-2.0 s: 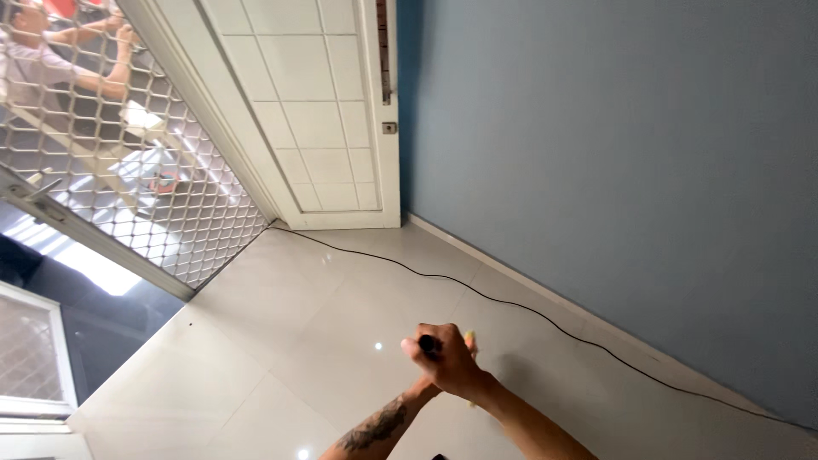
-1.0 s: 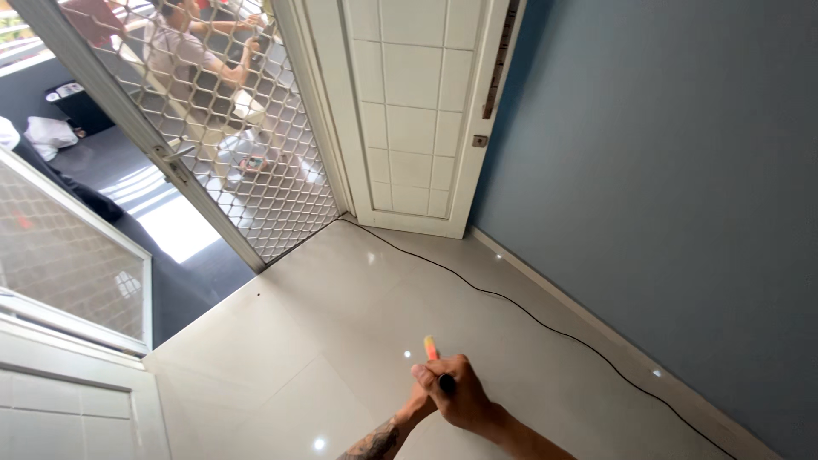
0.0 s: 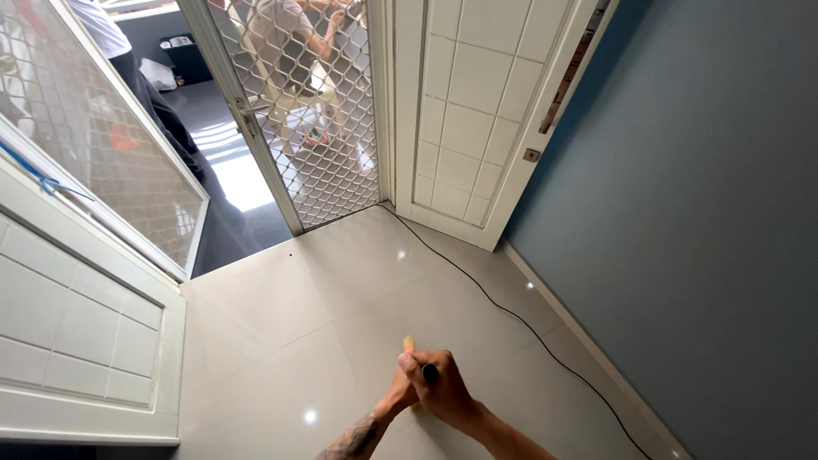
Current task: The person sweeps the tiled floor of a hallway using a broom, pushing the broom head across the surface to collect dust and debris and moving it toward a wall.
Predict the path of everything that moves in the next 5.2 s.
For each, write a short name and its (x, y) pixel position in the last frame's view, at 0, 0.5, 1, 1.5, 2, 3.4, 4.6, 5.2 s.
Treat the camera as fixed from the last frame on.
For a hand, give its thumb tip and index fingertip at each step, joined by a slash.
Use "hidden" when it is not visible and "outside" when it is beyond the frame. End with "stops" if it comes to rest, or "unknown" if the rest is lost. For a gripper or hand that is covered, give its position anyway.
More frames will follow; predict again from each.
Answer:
broom with yellow bristles and grey handle: (417, 372) (345, 428) (356, 413) outside (281, 433) outside outside outside
left hand: (437, 369)/(430, 369) (393, 405)/(382, 405) (389, 409)/(383, 408) (325, 423)/(320, 426) (320, 427)/(316, 421) (406, 441)/(400, 436) outside outside
right hand: (405, 357)/(423, 380) (401, 372)/(410, 396) (343, 399)/(365, 426) (300, 403)/(312, 428) (253, 426)/(280, 454) (418, 439)/outside outside outside

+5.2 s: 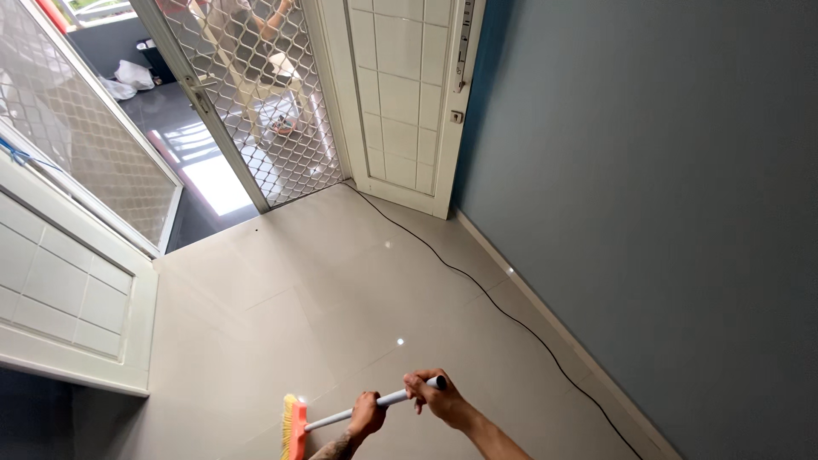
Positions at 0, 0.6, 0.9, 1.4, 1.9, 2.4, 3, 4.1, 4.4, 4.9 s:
broom with yellow bristles and grey handle: (348, 414) (377, 390) (261, 450) (327, 420) outside outside outside outside outside outside
left hand: (395, 395)/(388, 394) (402, 386)/(408, 388) (318, 420)/(312, 417) (351, 403)/(365, 395) (264, 459)/(265, 455) (328, 447)/(323, 439) outside outside outside outside
right hand: (407, 374)/(411, 396) (392, 369)/(410, 396) (315, 396)/(321, 421) (268, 423)/(294, 445) (247, 435)/outside outside outside outside outside outside

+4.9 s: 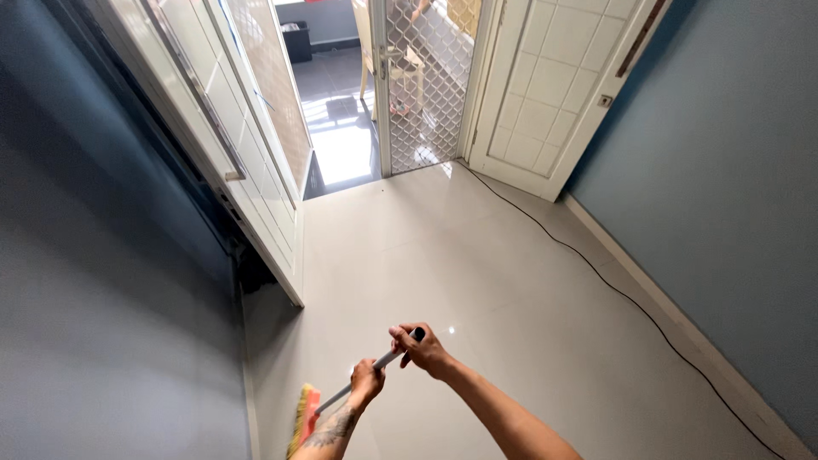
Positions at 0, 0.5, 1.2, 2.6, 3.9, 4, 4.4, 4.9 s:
broom with yellow bristles and grey handle: (349, 388) (400, 373) (399, 384) (269, 354) (332, 292) (304, 296) (305, 297) (326, 279)
left hand: (386, 360)/(383, 369) (425, 363)/(420, 371) (413, 373)/(417, 368) (317, 341)/(318, 343) (353, 295)/(351, 304) (338, 292)/(336, 300) (339, 297)/(338, 299) (353, 290)/(351, 295)
right hand: (389, 332)/(394, 353) (416, 330)/(432, 354) (387, 355)/(410, 373) (304, 316)/(310, 333) (334, 250)/(351, 264) (331, 247)/(343, 263) (322, 263)/(333, 276) (335, 239)/(351, 257)

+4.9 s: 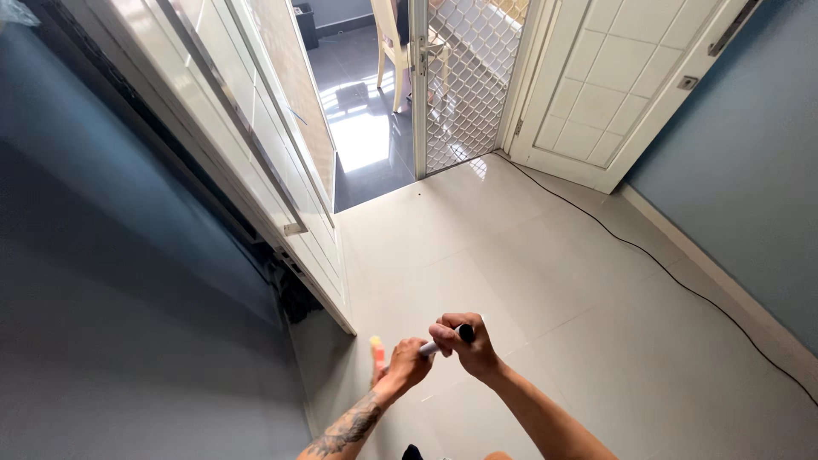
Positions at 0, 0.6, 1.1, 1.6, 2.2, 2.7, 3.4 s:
broom with yellow bristles and grey handle: (412, 354) (469, 346) (427, 304) (497, 257) (480, 231) (513, 206) (529, 207)
left hand: (432, 349)/(430, 354) (484, 343)/(489, 337) (449, 301)/(444, 303) (509, 264)/(504, 265) (500, 232)/(494, 232) (516, 219)/(516, 224) (527, 227)/(523, 227)
right hand: (435, 327)/(456, 346) (487, 319)/(493, 341) (470, 273)/(483, 291) (514, 211)/(529, 228) (513, 187)/(526, 202) (543, 153)/(559, 169) (564, 163)/(552, 185)

